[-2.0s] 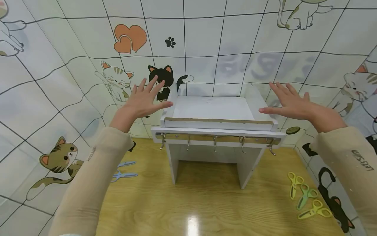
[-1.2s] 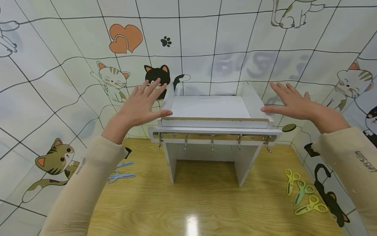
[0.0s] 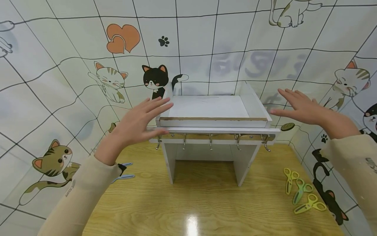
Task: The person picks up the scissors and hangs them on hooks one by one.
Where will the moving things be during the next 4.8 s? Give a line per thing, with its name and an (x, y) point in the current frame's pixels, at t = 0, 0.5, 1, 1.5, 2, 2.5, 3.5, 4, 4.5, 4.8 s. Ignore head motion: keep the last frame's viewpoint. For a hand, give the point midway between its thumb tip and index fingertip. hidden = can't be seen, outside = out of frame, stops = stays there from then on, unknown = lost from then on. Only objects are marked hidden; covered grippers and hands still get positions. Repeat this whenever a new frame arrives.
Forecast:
left hand: (173, 118) (172, 123) (170, 126) (169, 128) (168, 129) (166, 129) (166, 124) stops
right hand: (278, 98) (281, 105) (284, 115) (285, 125) (287, 135) (288, 146) (290, 161) (292, 168) (293, 174) (294, 176)

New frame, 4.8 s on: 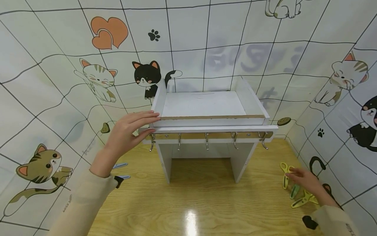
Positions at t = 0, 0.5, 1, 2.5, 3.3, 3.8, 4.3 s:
yellow scissors: (286, 174) (286, 174) (286, 174) hidden (285, 176) (283, 173) (284, 163)

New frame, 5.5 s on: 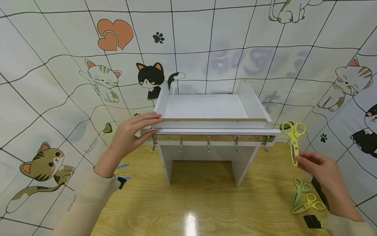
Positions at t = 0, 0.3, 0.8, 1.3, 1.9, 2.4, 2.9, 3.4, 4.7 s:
yellow scissors: (295, 143) (297, 136) (301, 135) (291, 145) (274, 157) (264, 163) (265, 164) (265, 163) (258, 157)

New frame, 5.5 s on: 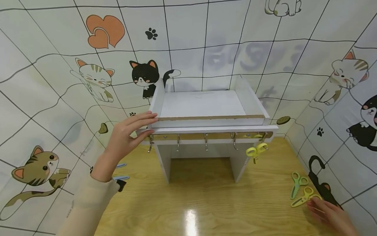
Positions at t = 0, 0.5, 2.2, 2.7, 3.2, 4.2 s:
yellow scissors: (306, 198) (306, 198) hidden hidden (309, 162) (249, 171)

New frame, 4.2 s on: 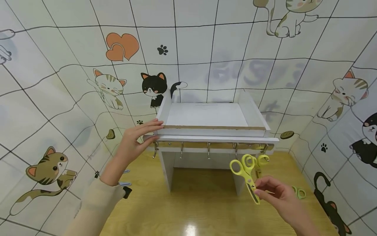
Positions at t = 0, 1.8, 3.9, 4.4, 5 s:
yellow scissors: (247, 176) (231, 165) stops
green scissors: (298, 195) (298, 195) hidden (298, 176) (303, 159)

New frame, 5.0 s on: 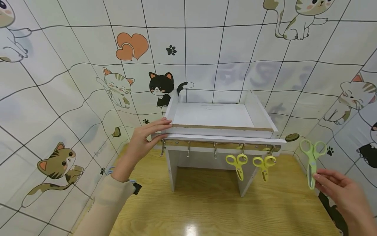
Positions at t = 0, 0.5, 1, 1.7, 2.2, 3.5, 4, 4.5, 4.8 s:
green scissors: (312, 161) (309, 155) (279, 160) (219, 171) (214, 172) (213, 164) stops
right hand: (315, 172) (312, 169) (286, 175) (232, 184) (224, 184) (275, 168) (271, 140) (270, 139) (269, 138)

